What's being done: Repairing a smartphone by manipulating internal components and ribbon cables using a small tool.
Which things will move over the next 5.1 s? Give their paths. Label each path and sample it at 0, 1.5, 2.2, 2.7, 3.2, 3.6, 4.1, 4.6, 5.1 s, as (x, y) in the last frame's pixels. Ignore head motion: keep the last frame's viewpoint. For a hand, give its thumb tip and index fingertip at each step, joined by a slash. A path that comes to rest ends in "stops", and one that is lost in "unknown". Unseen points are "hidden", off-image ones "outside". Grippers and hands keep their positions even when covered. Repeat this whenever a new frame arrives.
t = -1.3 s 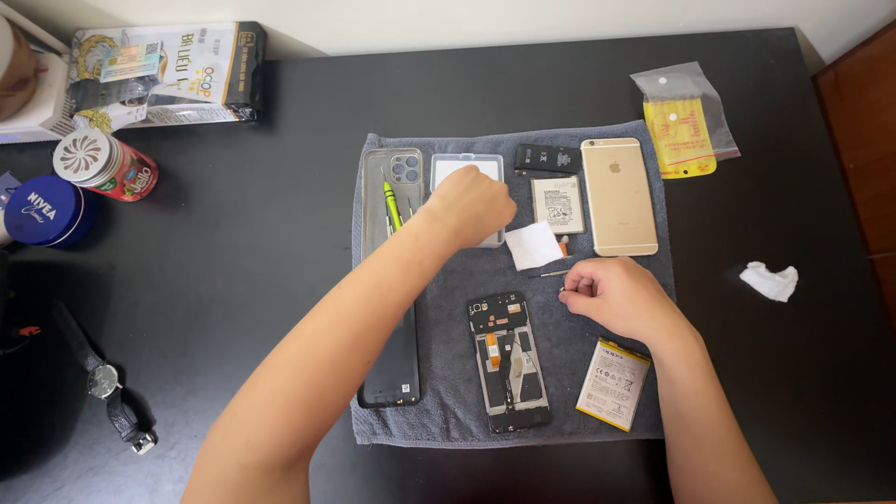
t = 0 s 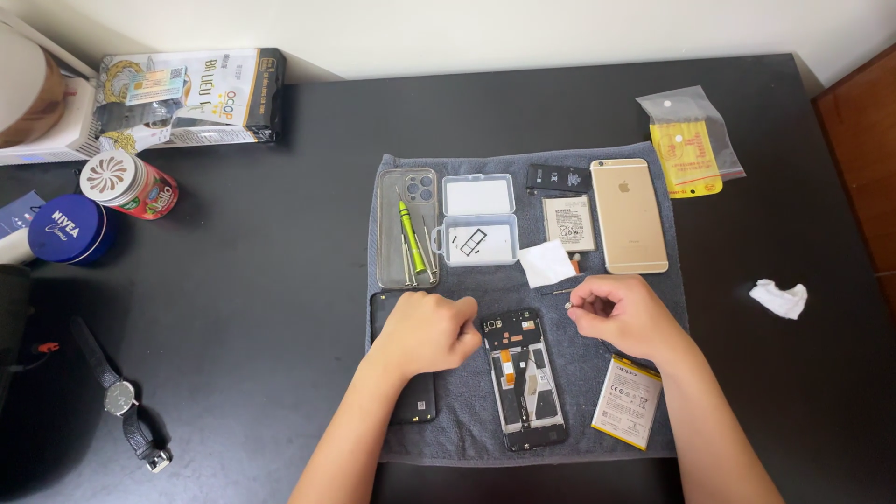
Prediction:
small silver screwdriver: (571, 305) (566, 302) (548, 308) stops
left hand: (467, 327)/(455, 331) (468, 312)/(477, 308) (471, 312)/(490, 312) (470, 323)/(473, 320) (487, 342)/(487, 332) (495, 337)/(491, 338) stops
right hand: (574, 318)/(574, 316) (576, 290)/(571, 267) (564, 300)/(562, 283) (563, 300)/(562, 282) (567, 302)/(569, 286) (564, 313)/(566, 300) stops

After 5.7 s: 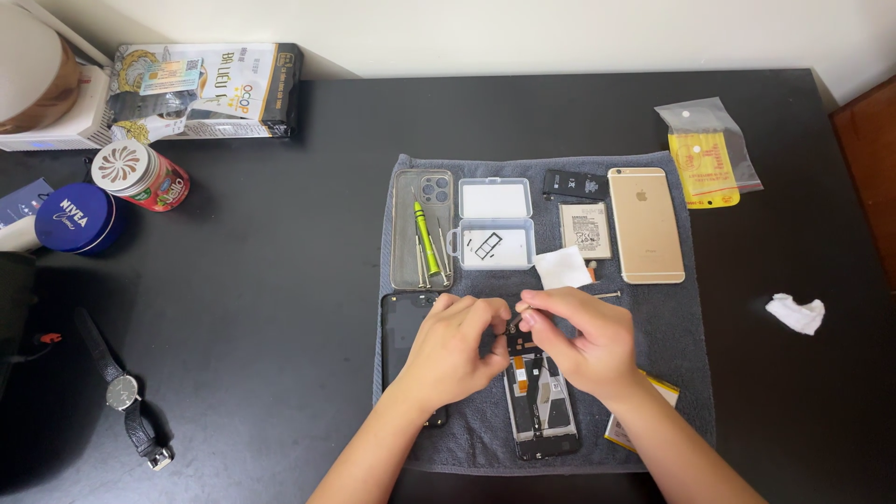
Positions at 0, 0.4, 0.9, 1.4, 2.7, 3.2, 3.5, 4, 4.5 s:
left hand: (504, 338)/(503, 331) (497, 332)/(509, 300) (495, 329)/(504, 305) (471, 329)/(474, 326) (505, 365)/(494, 326) stops
right hand: (529, 315)/(523, 299) (524, 312)/(511, 305) (519, 309)/(506, 305) (512, 308)/(497, 306) stops

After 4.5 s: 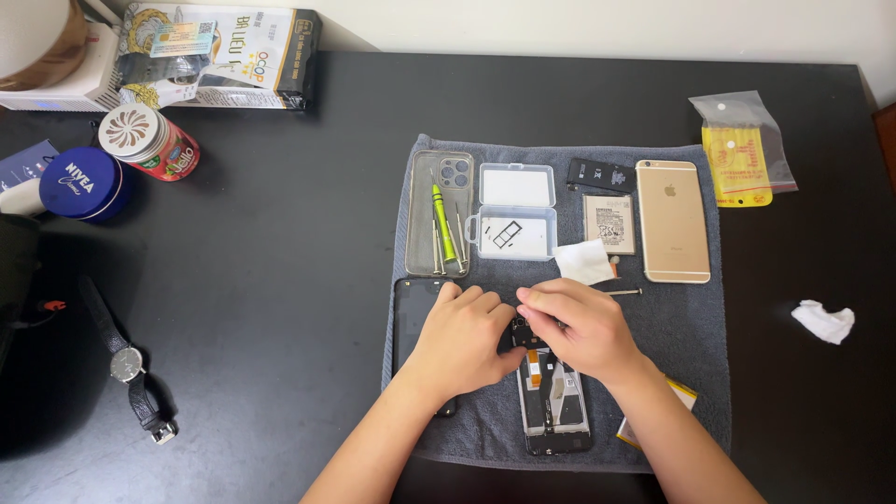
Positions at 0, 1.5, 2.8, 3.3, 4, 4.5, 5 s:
small silver screwdriver: (521, 311) (522, 310) (596, 294) (594, 294) (592, 295) (587, 303) (585, 321)
left hand: (520, 351)/(507, 321) (517, 349)/(503, 318) (484, 325)/(477, 328) (485, 322)/(478, 324) (481, 318)/(476, 321) (489, 320)/(485, 328) (520, 332)/(524, 337)
right hand: (527, 303)/(517, 301) (527, 303)/(518, 304) (608, 298)/(614, 276) (604, 298)/(609, 276) (605, 295)/(613, 273) (599, 302)/(606, 281) (597, 318)/(600, 297)

